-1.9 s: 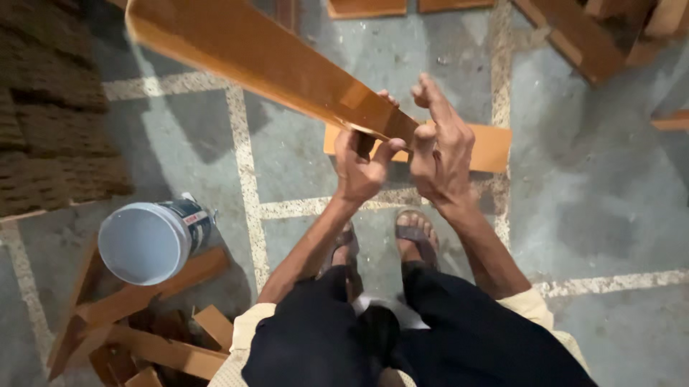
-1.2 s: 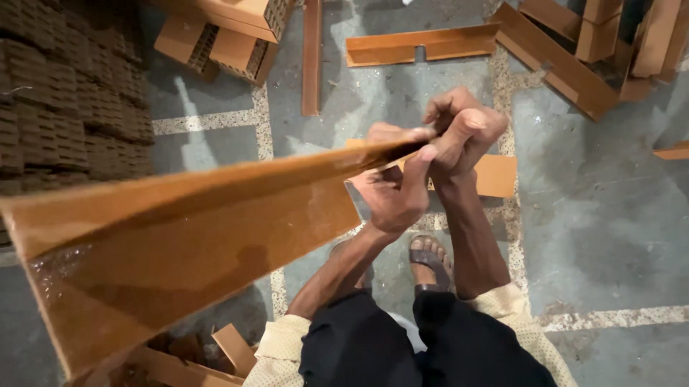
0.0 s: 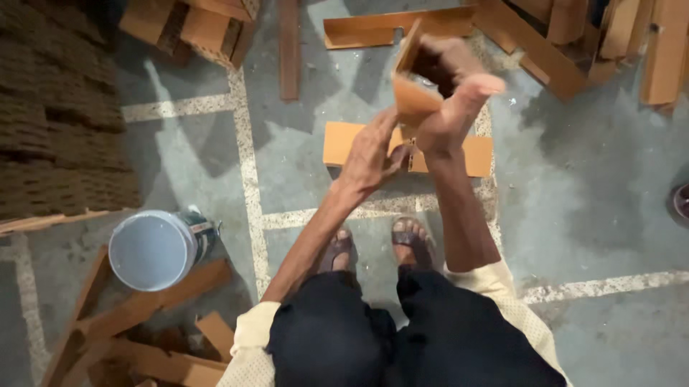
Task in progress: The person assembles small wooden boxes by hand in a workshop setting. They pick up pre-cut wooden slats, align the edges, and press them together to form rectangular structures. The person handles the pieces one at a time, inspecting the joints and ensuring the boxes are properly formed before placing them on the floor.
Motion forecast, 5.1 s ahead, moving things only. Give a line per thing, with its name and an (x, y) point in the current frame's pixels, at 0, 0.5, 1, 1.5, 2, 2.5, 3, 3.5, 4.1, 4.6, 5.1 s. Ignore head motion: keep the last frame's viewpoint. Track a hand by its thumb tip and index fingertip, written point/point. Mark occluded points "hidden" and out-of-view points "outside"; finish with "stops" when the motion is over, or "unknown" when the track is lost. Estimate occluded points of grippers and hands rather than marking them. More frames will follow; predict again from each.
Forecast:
notched brown angle slat: (415, 97) (369, 142) (383, 147) (384, 110) (371, 126) (347, 118) (326, 117) (321, 108) (329, 109) (306, 108) (286, 106)
left hand: (404, 148)/(402, 107) (298, 111)/(365, 29) (415, 83)/(392, 29) (408, 137)/(380, 87) (364, 137)/(363, 100) (371, 114)/(362, 100) (295, 77)/(301, 77) (233, 33)/(242, 36) (363, 147)/(356, 113) (340, 114)/(339, 108) (310, 104)/(303, 100)
right hand: (457, 99)/(432, 55) (429, 111)/(387, 98) (416, 85)/(379, 94) (461, 62)/(422, 77) (374, 164)/(385, 106) (384, 137)/(381, 109) (355, 148)/(372, 125) (352, 188)/(377, 103) (358, 188)/(380, 103) (365, 149)/(371, 141) (369, 161)/(367, 155)

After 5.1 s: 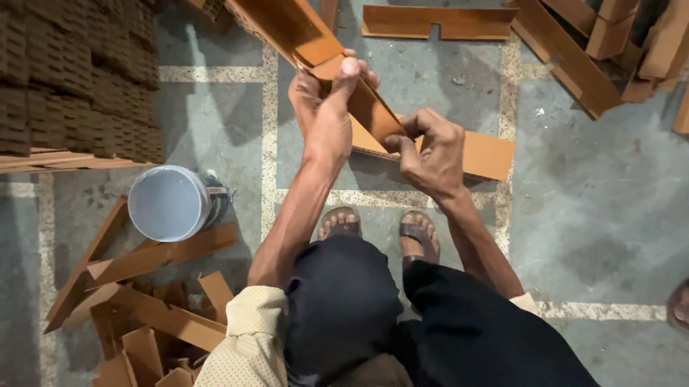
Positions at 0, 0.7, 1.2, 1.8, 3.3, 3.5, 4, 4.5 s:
notched brown angle slat: (328, 65) (358, 61) (380, 78) (428, 141) (429, 126) (434, 125) (424, 130) (433, 131)
block of stacked brown slats: (425, 148) (425, 148) (425, 148) (425, 148) (442, 100) (446, 98) (430, 104) (423, 107)
left hand: (354, 62)/(348, 59) (375, 76)/(375, 59) (389, 93)/(393, 66) (411, 143)/(431, 118) (422, 149)/(415, 84) (420, 151)/(416, 86) (421, 151)/(411, 89) (417, 150)/(409, 92)
right hand: (400, 136)/(399, 130) (415, 155)/(416, 135) (431, 187)/(457, 147) (553, 163)/(552, 156) (509, 145)/(534, 134) (515, 147)/(546, 136) (508, 146)/(522, 137) (509, 148)/(527, 137)

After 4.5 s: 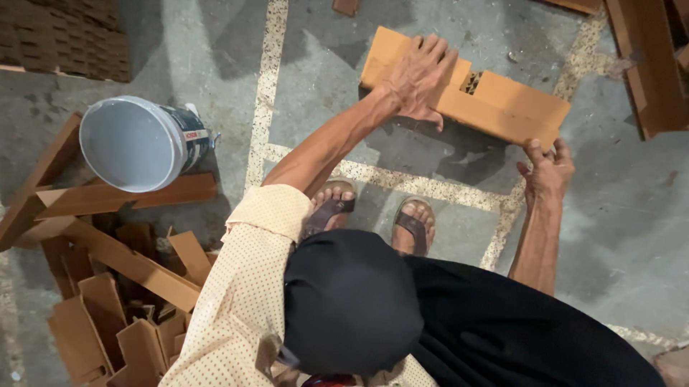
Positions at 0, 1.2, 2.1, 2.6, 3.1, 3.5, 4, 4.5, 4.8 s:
notched brown angle slat: (458, 105) (461, 105) (467, 110) (464, 113) (461, 109) (460, 105) (460, 113) (454, 133) (456, 131)
block of stacked brown slats: (469, 84) (482, 86) (483, 90) (480, 94) (478, 88) (481, 85) (479, 92) (475, 109) (477, 104)
left hand: (438, 127)/(448, 54) (377, 63)/(370, 48) (378, 65)/(371, 54) (390, 88)/(338, 47) (388, 83)/(371, 57) (452, 140)/(457, 51) (449, 137)/(456, 61) (458, 146)/(454, 86) (456, 103)/(452, 83)
right hand: (533, 141)/(552, 132) (538, 141)/(550, 143) (537, 148)/(543, 154) (536, 148)/(543, 156) (536, 142)/(543, 151) (537, 136)/(548, 145) (535, 142)/(582, 145) (491, 108)/(486, 121) (492, 105)/(489, 119)

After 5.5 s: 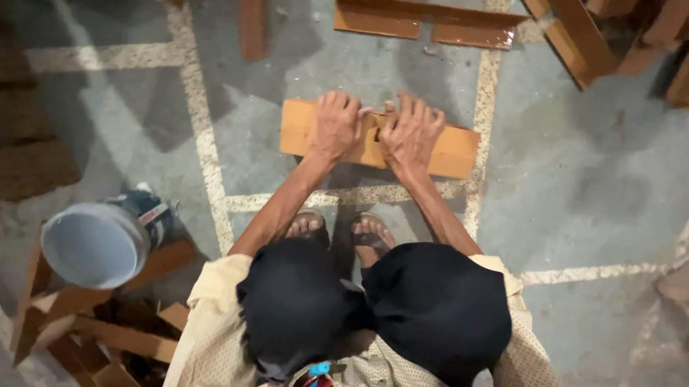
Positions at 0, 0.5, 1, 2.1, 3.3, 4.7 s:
notched brown angle slat: (375, 153) (368, 136) (372, 150) (372, 155) (384, 159) (376, 326)
block of stacked brown slats: (377, 131) (380, 115) (378, 130) (377, 132) (387, 136) outside
left hand: (368, 112)/(356, 111) (320, 85)/(306, 77) (309, 90)/(296, 91) (270, 82)/(281, 101) (294, 79)/(290, 96) unknown
right hand: (389, 102)/(401, 93) (413, 89)/(431, 77) (425, 109)/(428, 100) (499, 120)/(495, 103) (503, 7)/outside unknown

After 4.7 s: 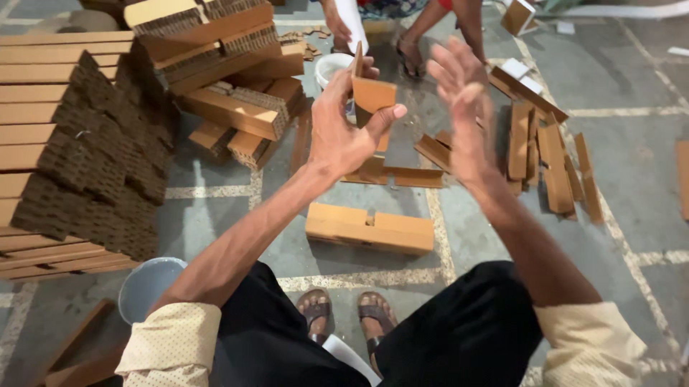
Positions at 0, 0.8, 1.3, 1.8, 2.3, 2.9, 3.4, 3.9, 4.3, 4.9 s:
notched brown angle slat: (371, 108) (394, 171) (375, 191) (346, 202) (317, 197) (275, 190) (314, 200) (331, 190) (348, 171) (366, 161)
left hand: (404, 110)/(371, 63) (360, 98)/(383, 43) (358, 134)/(387, 57) (397, 143)/(390, 62) (436, 232)/(441, 146) (455, 255)/(452, 183) (385, 84)/(418, 75) (355, 65)/(397, 43) (390, 126)/(446, 158) (408, 106)/(456, 122)
right hand: (465, 97)/(454, 45) (507, 120)/(409, 95) (432, 198)/(414, 109) (393, 214)/(404, 122) (443, 250)/(389, 155) (457, 291)/(379, 235) (463, 193)/(477, 75) (482, 152)/(494, 67) (550, 157)/(522, 69) (557, 149)/(515, 58)

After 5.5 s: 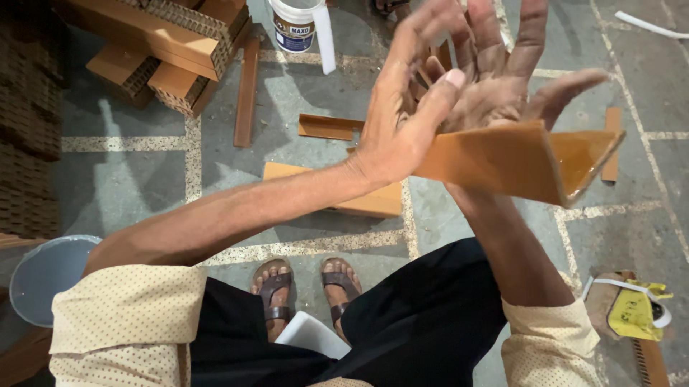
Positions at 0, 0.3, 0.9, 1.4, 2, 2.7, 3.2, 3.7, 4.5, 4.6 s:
notched brown angle slat: (484, 161) (502, 165) (465, 158) (474, 238) (481, 218) (448, 110) (430, 116) (435, 104) (451, 90) (451, 91)
left hand: (449, 73)/(444, 18) (460, 110)/(445, 29) (441, 79)/(475, 54) (490, 145)/(493, 146) (498, 123)/(512, 119) (434, 34)/(417, 41) (426, 36)/(419, 23) (441, 68)/(430, 41) (447, 141)/(408, 43) (441, 142)/(413, 45)
right hand: (589, 87)/(538, 5) (574, 59)/outside (460, 131)/(448, 72) (500, 156)/(458, 125) (478, 114)/(433, 119) (454, 62)/(435, 58) (451, 70)/(427, 65) (515, 54)/(482, 55) (563, 63)/(457, 45) (554, 58)/(450, 46)

